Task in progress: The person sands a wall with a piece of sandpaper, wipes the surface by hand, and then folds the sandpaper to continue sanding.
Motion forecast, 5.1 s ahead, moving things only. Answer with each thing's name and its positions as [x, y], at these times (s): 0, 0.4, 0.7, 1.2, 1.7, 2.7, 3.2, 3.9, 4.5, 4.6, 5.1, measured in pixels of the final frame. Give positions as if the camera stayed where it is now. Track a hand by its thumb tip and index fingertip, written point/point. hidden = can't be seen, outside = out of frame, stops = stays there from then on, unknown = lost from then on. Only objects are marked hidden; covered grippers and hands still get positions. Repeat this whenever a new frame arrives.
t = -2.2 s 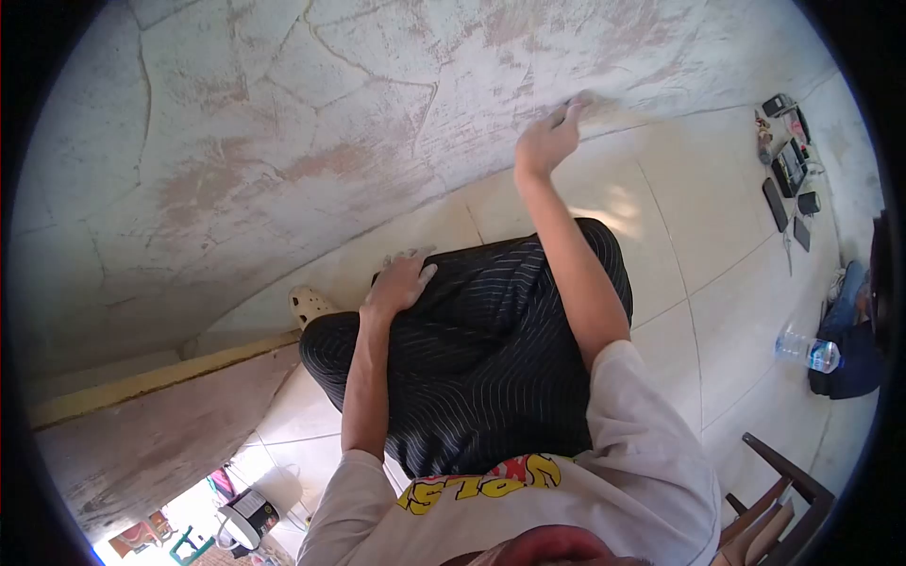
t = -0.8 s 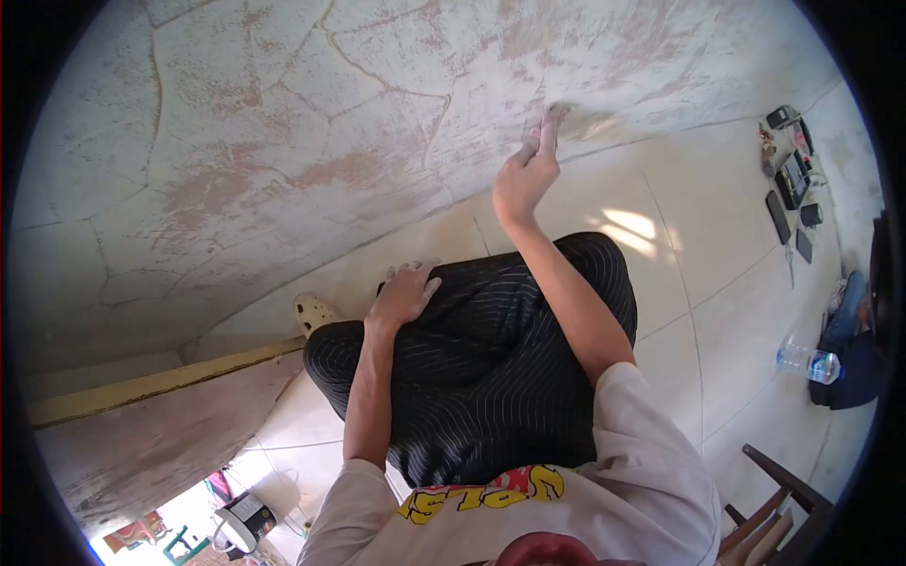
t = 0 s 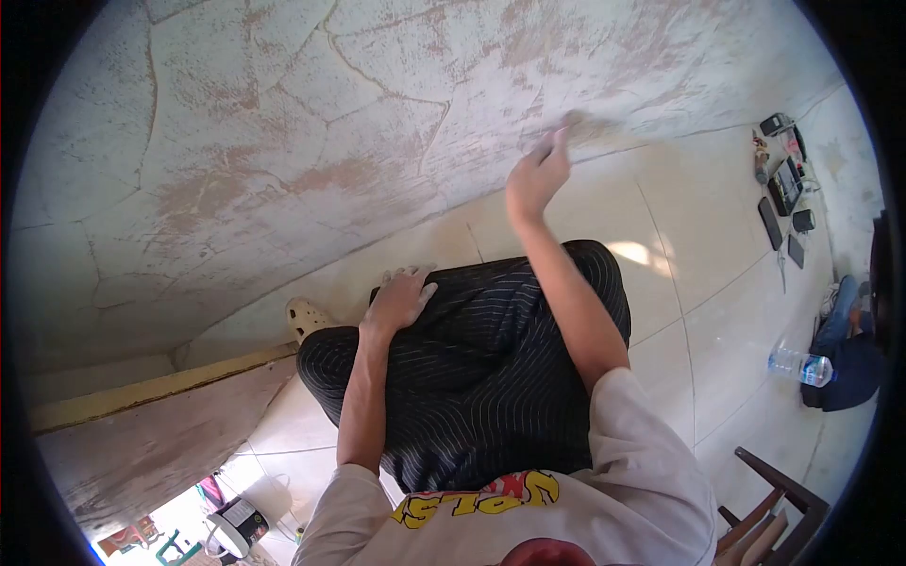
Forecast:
folded reddish sandpaper: [553, 134] [566, 121] [540, 134] [571, 133] [565, 118] [527, 130] [519, 137] [565, 125] [572, 128] [540, 145] [550, 137]
right hand: [562, 128]/[577, 111] [552, 127]/[564, 108] [548, 143]/[565, 122] [585, 132]/[583, 115] [566, 106]/[563, 102] [539, 115]/[529, 127] [536, 119]/[526, 129] [586, 106]/[575, 108] [599, 114]/[584, 108] [576, 113]/[567, 109] [578, 112]/[562, 114]

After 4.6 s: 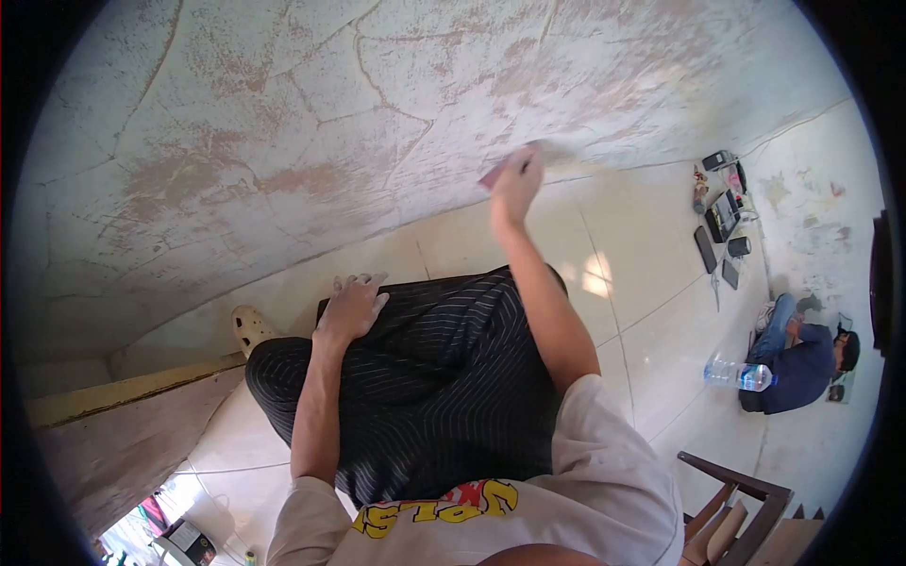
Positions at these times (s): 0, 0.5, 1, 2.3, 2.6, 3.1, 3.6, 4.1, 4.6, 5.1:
right hand: [539, 143]/[528, 139] [541, 143]/[525, 143] [527, 153]/[510, 158] [528, 152]/[512, 154] [513, 151]/[498, 158] [519, 150]/[505, 156] [528, 151]/[509, 160] [528, 154]/[512, 161] [554, 144]/[539, 145] [521, 147]/[506, 149]

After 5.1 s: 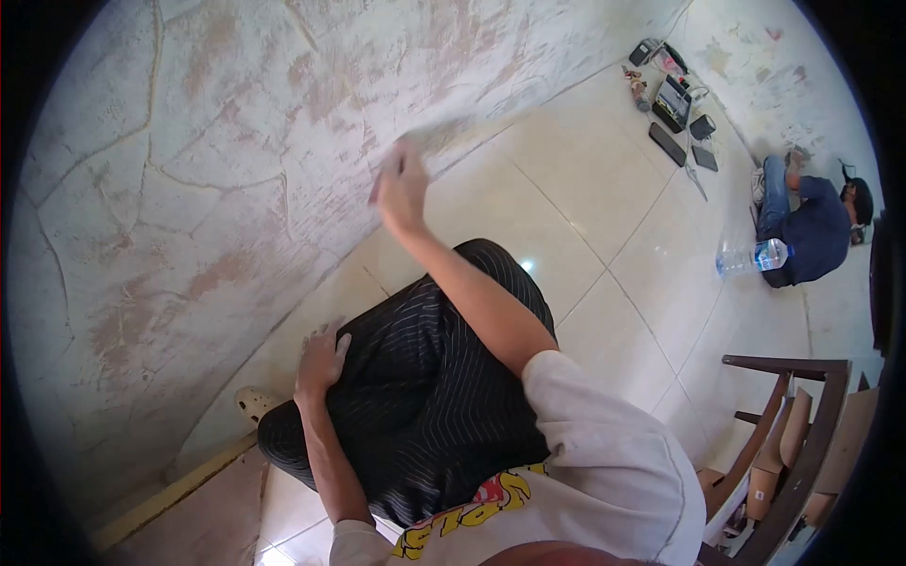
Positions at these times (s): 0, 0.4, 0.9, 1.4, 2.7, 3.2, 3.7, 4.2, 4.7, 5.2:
folded reddish sandpaper: [382, 178] [382, 174] [370, 185] [396, 170] [397, 161] [389, 171] [374, 188] [399, 163] [403, 156] [409, 152]
right hand: [393, 141]/[386, 149] [398, 139]/[396, 144] [380, 153]/[376, 163] [418, 139]/[407, 139] [419, 127]/[407, 136] [410, 133]/[398, 142] [385, 152]/[382, 165] [409, 135]/[408, 132] [416, 127]/[405, 138] [423, 119]/[415, 130]

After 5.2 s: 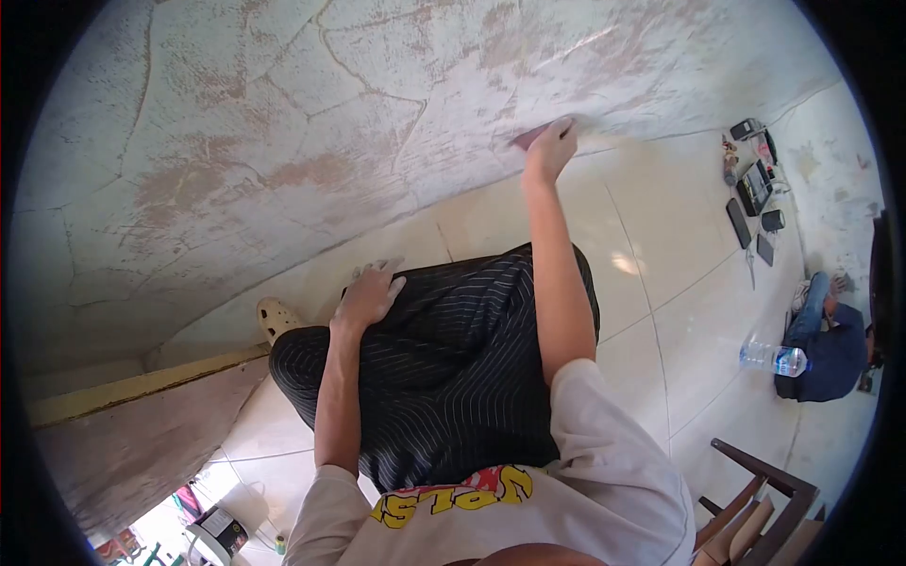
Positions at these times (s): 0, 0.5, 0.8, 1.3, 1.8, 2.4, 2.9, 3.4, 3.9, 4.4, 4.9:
folded reddish sandpaper: [534, 136] [520, 140] [512, 146] [420, 220] [393, 239] [398, 232] [396, 221] [126, 301] [64, 211] [76, 208] [89, 205]
right hand: [558, 111]/[546, 118] [554, 116]/[539, 118] [531, 117]/[518, 121] [413, 187]/[417, 190] [395, 219]/[402, 233] [416, 216]/[423, 217] [406, 217]/[417, 235] [395, 217]/[410, 228] [397, 220]/[403, 222] stops

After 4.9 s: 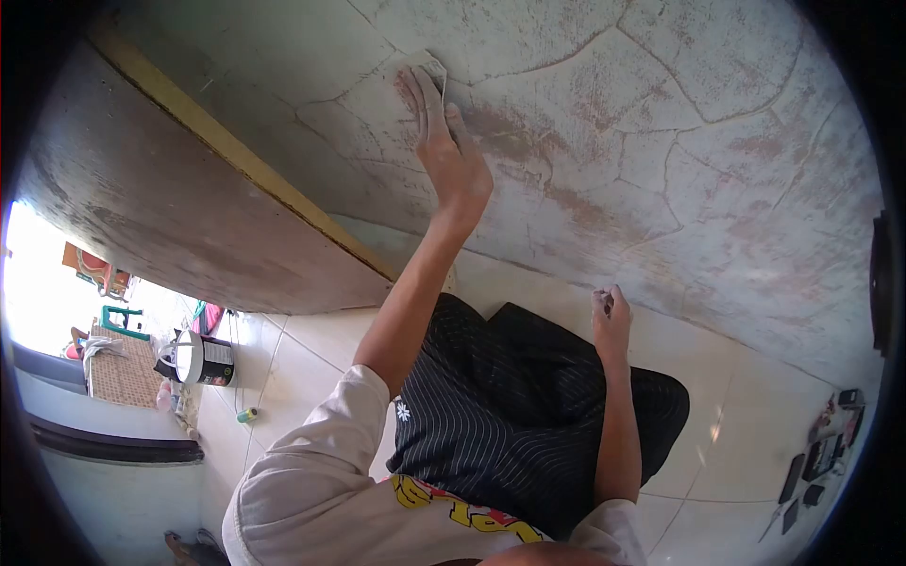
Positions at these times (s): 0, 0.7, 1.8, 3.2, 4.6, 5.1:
folded reddish sandpaper: [429, 75] [431, 100] [443, 110] [386, 48] [456, 124] [461, 120]
left hand: [454, 102]/[422, 68] [455, 125]/[424, 90] [461, 139]/[436, 100] [418, 74]/[392, 40] [478, 147]/[450, 112] [480, 148]/[459, 108]

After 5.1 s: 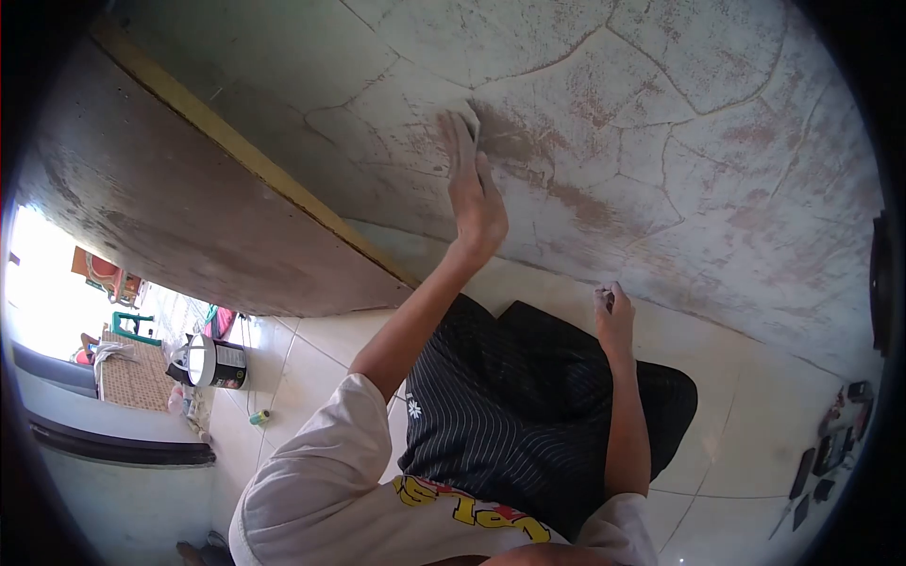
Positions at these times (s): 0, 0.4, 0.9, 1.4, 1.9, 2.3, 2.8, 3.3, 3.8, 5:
folded reddish sandpaper: [464, 122] [445, 98] [446, 94] [435, 93] [433, 97] [403, 68] [423, 80] [412, 75] [394, 57] [412, 75]
left hand: [484, 148]/[462, 110] [466, 124]/[438, 90] [469, 118]/[440, 84] [464, 118]/[434, 88] [462, 127]/[430, 95] [435, 100]/[405, 63] [448, 107]/[419, 71] [442, 105]/[413, 76] [428, 83]/[397, 58] [447, 101]/[412, 73]

